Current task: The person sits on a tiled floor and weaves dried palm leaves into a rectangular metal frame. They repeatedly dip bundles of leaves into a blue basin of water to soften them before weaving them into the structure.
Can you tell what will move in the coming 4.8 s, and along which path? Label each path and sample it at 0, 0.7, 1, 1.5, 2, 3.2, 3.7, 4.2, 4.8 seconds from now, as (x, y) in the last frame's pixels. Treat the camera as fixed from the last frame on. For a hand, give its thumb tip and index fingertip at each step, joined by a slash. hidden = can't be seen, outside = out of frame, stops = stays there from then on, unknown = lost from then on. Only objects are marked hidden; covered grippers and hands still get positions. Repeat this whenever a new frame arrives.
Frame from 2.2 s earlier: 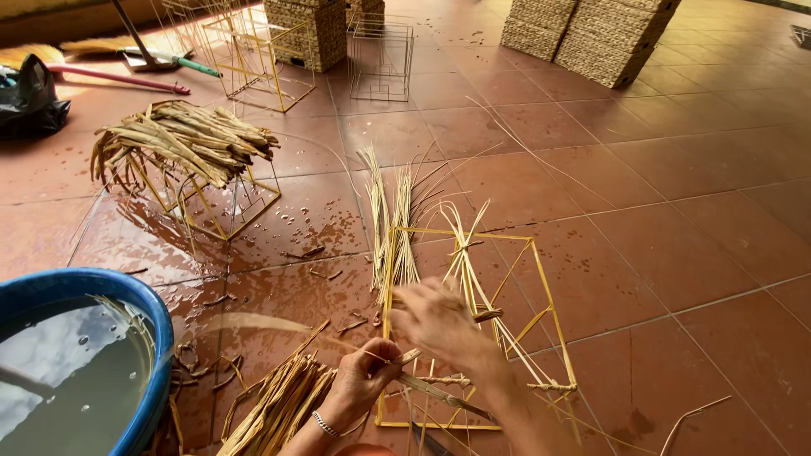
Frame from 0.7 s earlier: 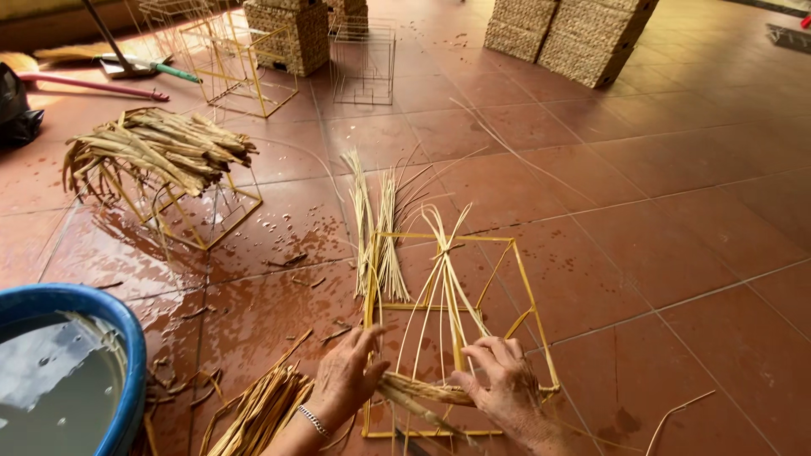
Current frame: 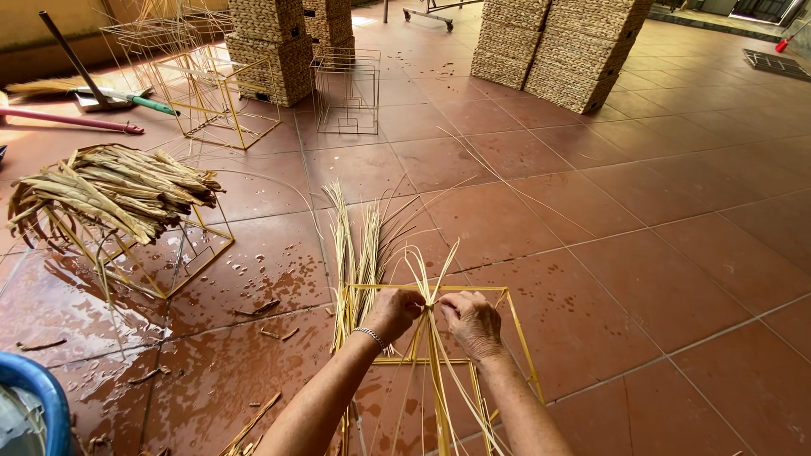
yellow rectangular metal frame with pale ribs: (433, 377) (433, 377) (433, 377) (433, 377) (433, 377) (433, 377) (433, 377) (433, 377) (449, 403)
short leaf tie: (430, 305) (433, 308) (433, 310) (430, 311) (431, 317) (424, 364) (420, 381) stops
left hand: (418, 307)/(423, 301) (428, 310)/(424, 307) (424, 311)/(420, 309) (426, 312)/(423, 312) (426, 316)/(414, 318) (420, 364)/(416, 363) (390, 349)/(377, 323) (327, 427)/(324, 411) outside
right hand: (444, 307)/(443, 303) (436, 303)/(441, 311) (441, 308)/(441, 308) (437, 311)/(441, 314) (439, 311)/(442, 313) (453, 357)/(454, 356) (528, 342)/(520, 343) outside outside

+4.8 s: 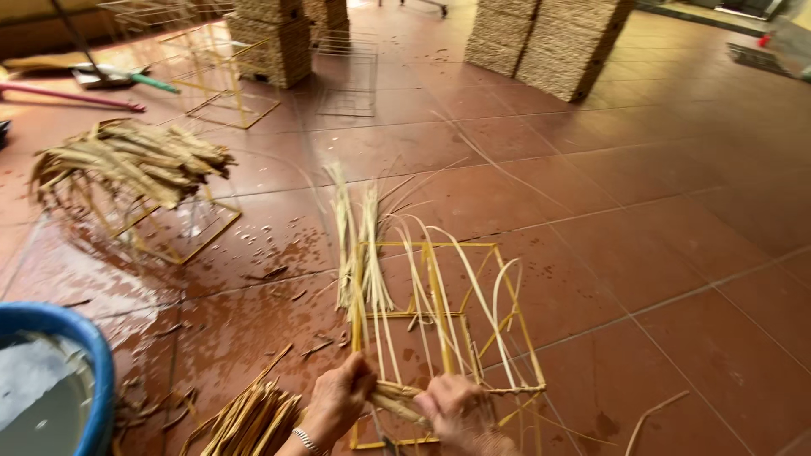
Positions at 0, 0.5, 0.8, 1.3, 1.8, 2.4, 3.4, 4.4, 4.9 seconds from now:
dried palm leaf strand with dark tip: (399, 400) (406, 406) (406, 409) (450, 353) (463, 380) (410, 415) (403, 358) (420, 400) (440, 403)
left hand: (374, 376)/(367, 377) (377, 378)/(367, 359) (377, 373)/(380, 376) (398, 408)/(382, 402) (393, 392)/(389, 387) (386, 380)/(379, 359) (398, 384)/(400, 385) (406, 376)/(397, 374) (409, 401)/(419, 397)
right hand: (421, 399)/(434, 402) (424, 426)/(432, 407) (439, 429)/(441, 417) (435, 352)/(437, 354) (407, 382)/(423, 388) (418, 405)/(424, 414) (419, 370)/(416, 358) (423, 399)/(440, 401) (459, 410)/(454, 401)

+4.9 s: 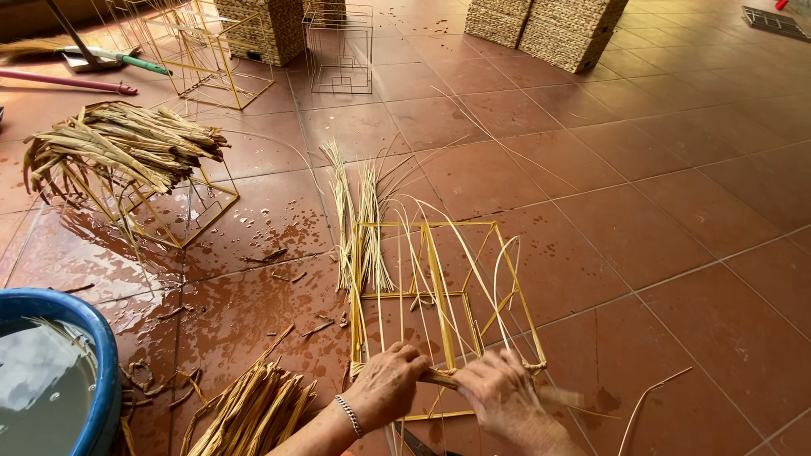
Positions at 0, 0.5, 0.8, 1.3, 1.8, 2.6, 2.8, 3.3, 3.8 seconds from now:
yellow rectangular metal frame with pale ribs: (438, 322) (442, 325) (441, 322) (444, 320) (441, 322) (429, 341) (421, 343) (450, 339) (431, 341)
dried palm leaf strand with dark tip: (444, 377) (421, 338) (438, 365) (455, 366) (457, 371) (423, 410) (405, 409) (416, 393) (416, 393)
left hand: (412, 376)/(422, 372) (420, 357)/(414, 349) (429, 362)/(425, 352) (434, 364)/(425, 358) (438, 357)/(428, 362) (405, 386)/(395, 390) (373, 366)/(374, 359) (269, 442)/(259, 441) (259, 449)/(255, 448)
right hand: (463, 385)/(457, 376) (438, 345)/(437, 328) (439, 355)/(435, 351) (451, 365)/(471, 363) (478, 376)/(498, 374) (451, 420)/(474, 426) (449, 421)/(468, 424) (478, 402)/(491, 400) (477, 384)/(485, 375)

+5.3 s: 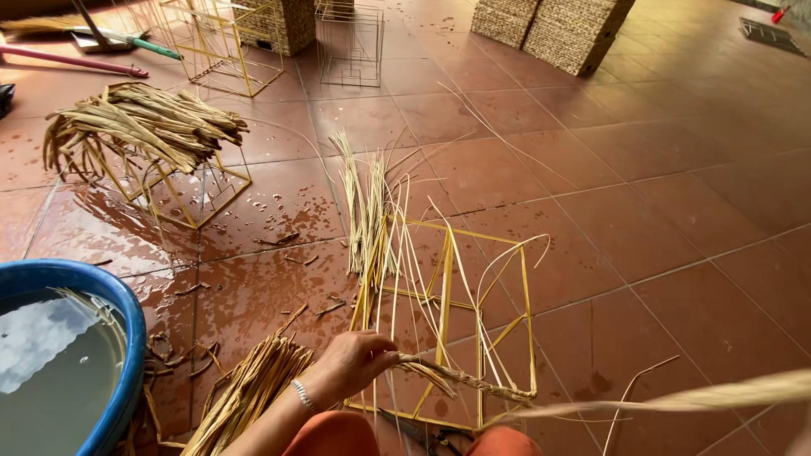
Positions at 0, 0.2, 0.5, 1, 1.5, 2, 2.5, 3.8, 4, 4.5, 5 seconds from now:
dried palm leaf strand with dark tip: (431, 370) (434, 376) (426, 382) (412, 382) (424, 394) hidden hidden hidden hidden hidden hidden
long tan dried palm leaf strand: hidden (700, 255) (446, 350) (502, 363) (458, 378) (452, 371) (455, 373) (452, 389) (438, 384) (445, 403) (430, 376)
left hand: (397, 359)/(395, 355) (416, 352)/(413, 344) (415, 362)/(409, 363) (414, 371)/(408, 363) (412, 357)/(407, 312) (424, 370)/(425, 366) (422, 352)/(417, 340) (425, 387)/(419, 378) (428, 391)/(420, 387) (426, 385)/(421, 374) (413, 367)/(414, 345)

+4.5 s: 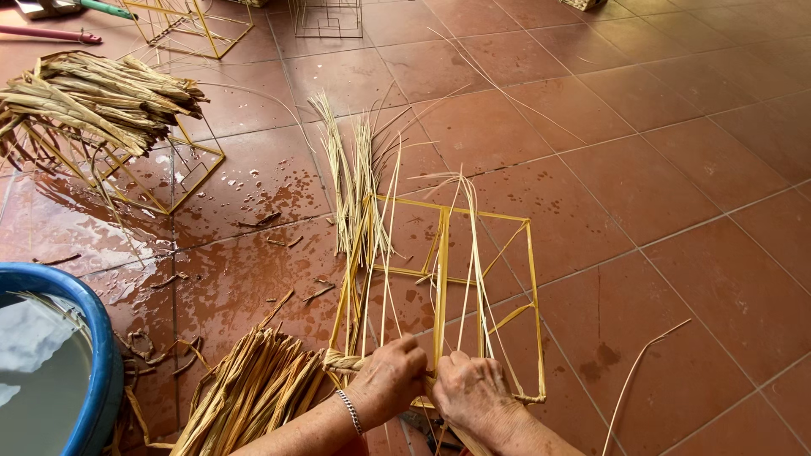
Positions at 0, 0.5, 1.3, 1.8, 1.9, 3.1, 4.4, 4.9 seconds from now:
yellow rectangular metal frame with pale ribs: (441, 312) (449, 315) (455, 295) (451, 304) stops
long tan dried palm leaf strand: (444, 408) (425, 380) (426, 364) (459, 396) (470, 406) stops
long greenish-tan dried palm leaf strand: hidden hidden (221, 393) (292, 379) (294, 388) (265, 395) (351, 385) (589, 363)
left hand: (423, 382)/(418, 369) (405, 372)/(406, 346) (217, 412)/(216, 407) (259, 428)/(267, 414) (269, 435)/(277, 418) (255, 437)/(257, 433) (315, 421)/(321, 424) (359, 391)/(364, 376)
right hand: (445, 376)/(452, 380) (453, 374)/(463, 378) (474, 359)/(490, 372) (372, 371)/(367, 354) (346, 366)/(336, 360) (318, 345)/(312, 318) (396, 326)/(380, 320) outside

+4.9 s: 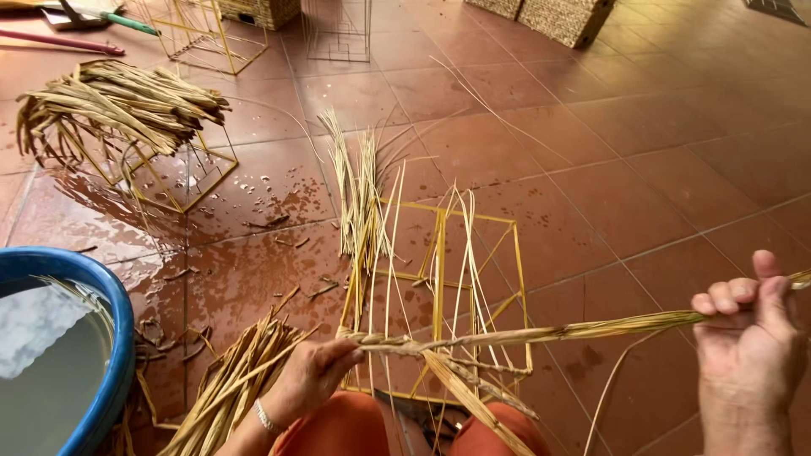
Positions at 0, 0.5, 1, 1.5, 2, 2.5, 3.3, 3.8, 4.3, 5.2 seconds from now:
bundle of golden-brown dried palm leaves: (234, 386) (234, 386) (234, 386) (147, 455) outside outside outside outside outside outside
long greenish-tan dried palm leaf strand: (558, 333) (422, 326) (215, 379) (230, 358) hidden hidden hidden hidden hidden hidden
left hand: (359, 353)/(363, 342) (212, 385)/(216, 378) outside/(163, 413) (229, 426)/(207, 418) (178, 450)/(155, 447) (130, 450)/(130, 422) outside/(130, 379) (116, 439)/(120, 391) outside outside
right hand: (777, 287)/(755, 272) (541, 278)/(529, 268) (275, 323)/(278, 314) (275, 333)/(258, 296) (229, 411)/(133, 390) outside/(136, 426) (84, 397)/(101, 373) (109, 352)/(135, 328) (158, 362)/(162, 360) (208, 377)/(213, 374)

